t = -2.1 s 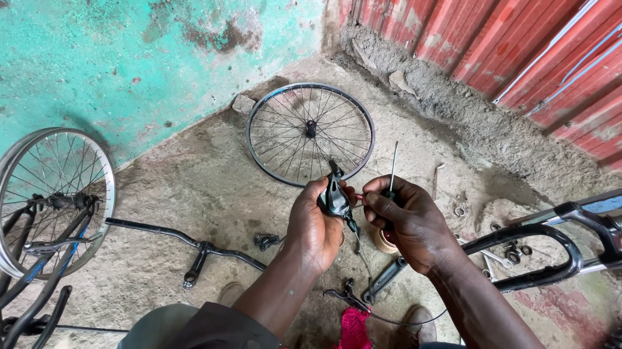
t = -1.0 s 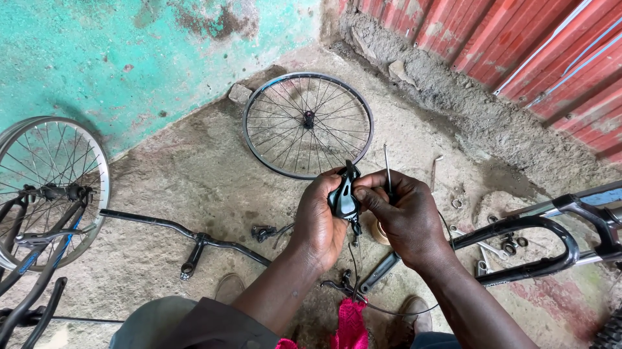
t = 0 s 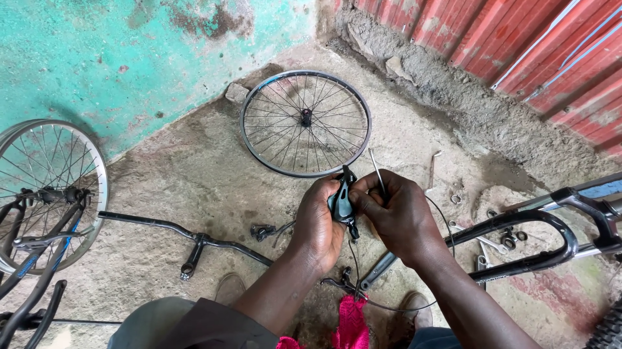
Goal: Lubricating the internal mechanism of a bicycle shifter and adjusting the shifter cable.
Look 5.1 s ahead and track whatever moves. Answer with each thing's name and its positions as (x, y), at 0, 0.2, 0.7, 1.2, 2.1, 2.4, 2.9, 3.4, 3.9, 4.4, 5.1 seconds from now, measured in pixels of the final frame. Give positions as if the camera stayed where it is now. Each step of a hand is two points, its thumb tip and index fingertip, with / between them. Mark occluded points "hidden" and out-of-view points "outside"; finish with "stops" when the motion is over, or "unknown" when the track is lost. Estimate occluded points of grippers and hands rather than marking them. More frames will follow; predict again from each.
black bicycle shifter: (341, 203) (339, 203) (329, 200) (332, 204) (324, 201) (321, 199) (319, 195) (318, 195) stops
black-handled screwdriver: (382, 187) (378, 187) (396, 181) (384, 186) (384, 184) (371, 192) (366, 195) (366, 198) (371, 202) (362, 206) (354, 219)
left hand: (333, 186)/(339, 177) (327, 187)/(336, 181) (315, 181)/(325, 181) (321, 181)/(337, 188) (305, 179)/(316, 187) (302, 178)/(312, 185) (296, 172)/(309, 183) (295, 170)/(310, 181) (293, 172)/(308, 181) stops
right hand: (351, 197)/(353, 197) (348, 193)/(347, 199) (387, 199)/(386, 178) (370, 190)/(367, 182) (365, 192)/(360, 183) (347, 210)/(350, 204) (333, 217)/(339, 208) (331, 218)/(337, 209) (340, 212)/(341, 205) (347, 208)/(341, 206) (343, 210)/(331, 213)

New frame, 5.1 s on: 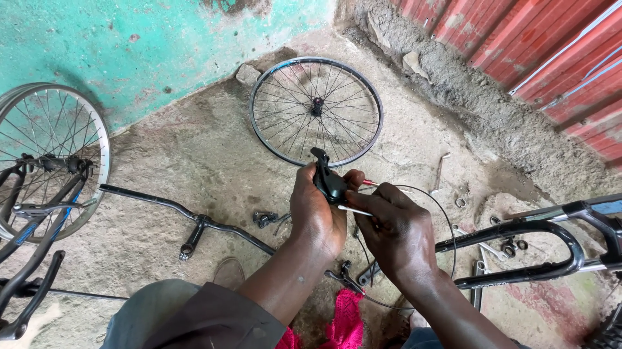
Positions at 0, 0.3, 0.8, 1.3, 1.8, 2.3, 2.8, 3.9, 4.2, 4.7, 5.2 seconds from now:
black bicycle shifter: (330, 184) (334, 186) (336, 188) (346, 192) (348, 195) (346, 192) (346, 189) (349, 182) (345, 193) (344, 198) (326, 184)
black-handled screwdriver: (370, 215) (412, 186) (424, 182) (408, 184) (397, 184) (381, 194) (376, 195) (372, 207) (382, 198) (416, 170) (389, 174)
left hand: (311, 166)/(324, 172) (313, 167)/(324, 173) (318, 169)/(325, 173) (329, 175)/(337, 182) (334, 174)/(350, 182) (333, 172)/(349, 177) (335, 177)/(348, 182) (339, 176)/(347, 184) (332, 177)/(344, 181) (333, 181)/(346, 177) (308, 170)/(322, 168)
right hand: (358, 205)/(347, 207) (391, 192)/(384, 180) (405, 176)/(400, 175) (370, 188)/(372, 183) (367, 193)/(362, 187) (354, 205)/(352, 199) (357, 209)/(352, 204) (355, 208)/(350, 201) (357, 203)/(360, 193) (425, 179)/(418, 148) (394, 181)/(391, 158)

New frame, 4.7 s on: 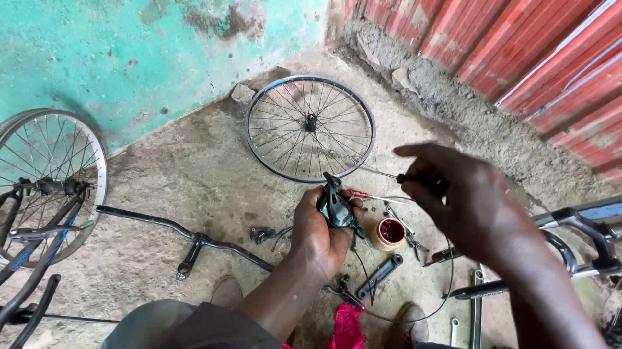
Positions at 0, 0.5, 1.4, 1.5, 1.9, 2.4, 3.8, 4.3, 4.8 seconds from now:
black bicycle shifter: (335, 207) (317, 194) (317, 193) (318, 194) (318, 193) (317, 194) (319, 194) (317, 194) (314, 196)
black-handled screwdriver: (402, 178) (374, 184) (365, 185) (364, 186) (357, 198) (365, 195) (366, 203) (340, 210) (349, 205)
left hand: (323, 191)/(337, 187) (298, 181)/(312, 179) (301, 179)/(314, 179) (300, 179)/(313, 178) (299, 180)/(314, 179) (298, 181)/(313, 182) (302, 181)/(314, 179) (298, 181)/(315, 180) (293, 183)/(309, 181)
right hand: (411, 186)/(403, 157) (379, 191)/(376, 169) (371, 191)/(367, 169) (370, 195)/(367, 172) (357, 191)/(379, 191) (365, 207)/(370, 177) (370, 204)/(369, 190) (351, 211)/(357, 208) (356, 214)/(362, 211)

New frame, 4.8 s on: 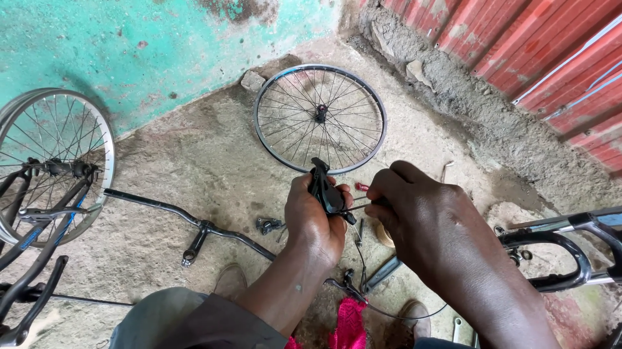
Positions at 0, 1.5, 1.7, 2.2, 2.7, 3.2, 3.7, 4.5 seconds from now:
black bicycle shifter: (328, 193) (337, 195) (338, 195) (340, 196) (342, 198) (342, 199) (339, 197) (336, 197)
black-handled screwdriver: (367, 205) (392, 184) (393, 184) (379, 188) stops
left hand: (307, 178)/(323, 177) (319, 176)/(334, 172) (320, 176)/(334, 173) (322, 178)/(336, 174) (327, 181)/(339, 181) (328, 181)/(341, 181) (323, 180)/(335, 179) (320, 180)/(333, 179)
right hand: (374, 214)/(381, 211) (402, 201)/(394, 189) (399, 200)/(393, 187) (394, 199)/(398, 197) (390, 187)/(393, 181) (386, 179)/(400, 179) (395, 189)/(391, 182) (392, 185)/(410, 196)

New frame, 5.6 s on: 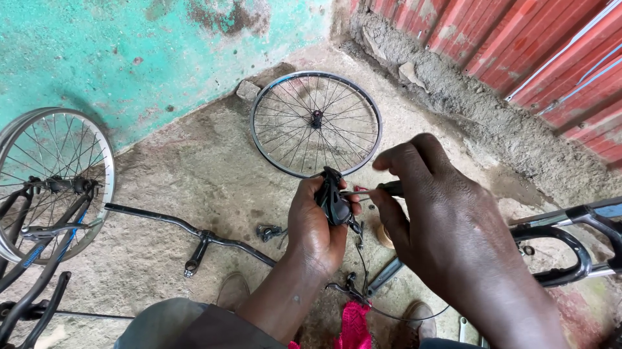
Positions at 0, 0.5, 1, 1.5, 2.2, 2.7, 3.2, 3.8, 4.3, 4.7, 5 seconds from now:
black-handled screwdriver: (380, 189) (366, 191) (364, 191) (378, 190) (372, 194) (379, 191) (371, 192) stops
right hand: (383, 196)/(387, 170) (382, 188)/(386, 186) (383, 201)/(376, 193) (389, 196)/(386, 185) (382, 191)/(392, 185) (385, 198)/(384, 183) (385, 197)/(392, 186) (389, 205)/(375, 190) (387, 194)/(382, 182) (380, 193)/(387, 190) (394, 207)/(375, 188)

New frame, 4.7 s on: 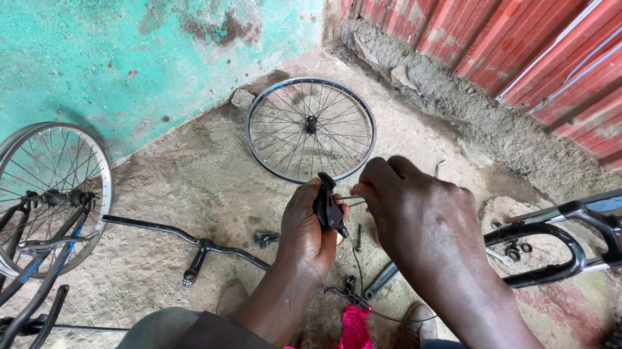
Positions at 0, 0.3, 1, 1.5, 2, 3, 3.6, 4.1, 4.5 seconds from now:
black bicycle shifter: (328, 207) (326, 205) (324, 204) (320, 203) (321, 205) (318, 181) (319, 177) stops
black-handled screwdriver: (355, 197) (358, 194) (357, 196) (355, 198) (364, 196) (363, 181) (343, 184) (338, 186) (350, 193)
left hand: (315, 184)/(321, 181) (312, 183)/(319, 180) (311, 181)/(318, 179) (309, 180)/(315, 176) (308, 180)/(314, 179) (311, 158)/(316, 159) (316, 154)/(318, 154) stops
right hand: (369, 194)/(376, 191) (383, 207)/(364, 190) (366, 191)/(379, 198) (363, 190)/(380, 201) (365, 200)/(363, 189) (378, 195)/(373, 175) (360, 188)/(369, 196) (346, 203)/(357, 193) (354, 206)/(365, 193)

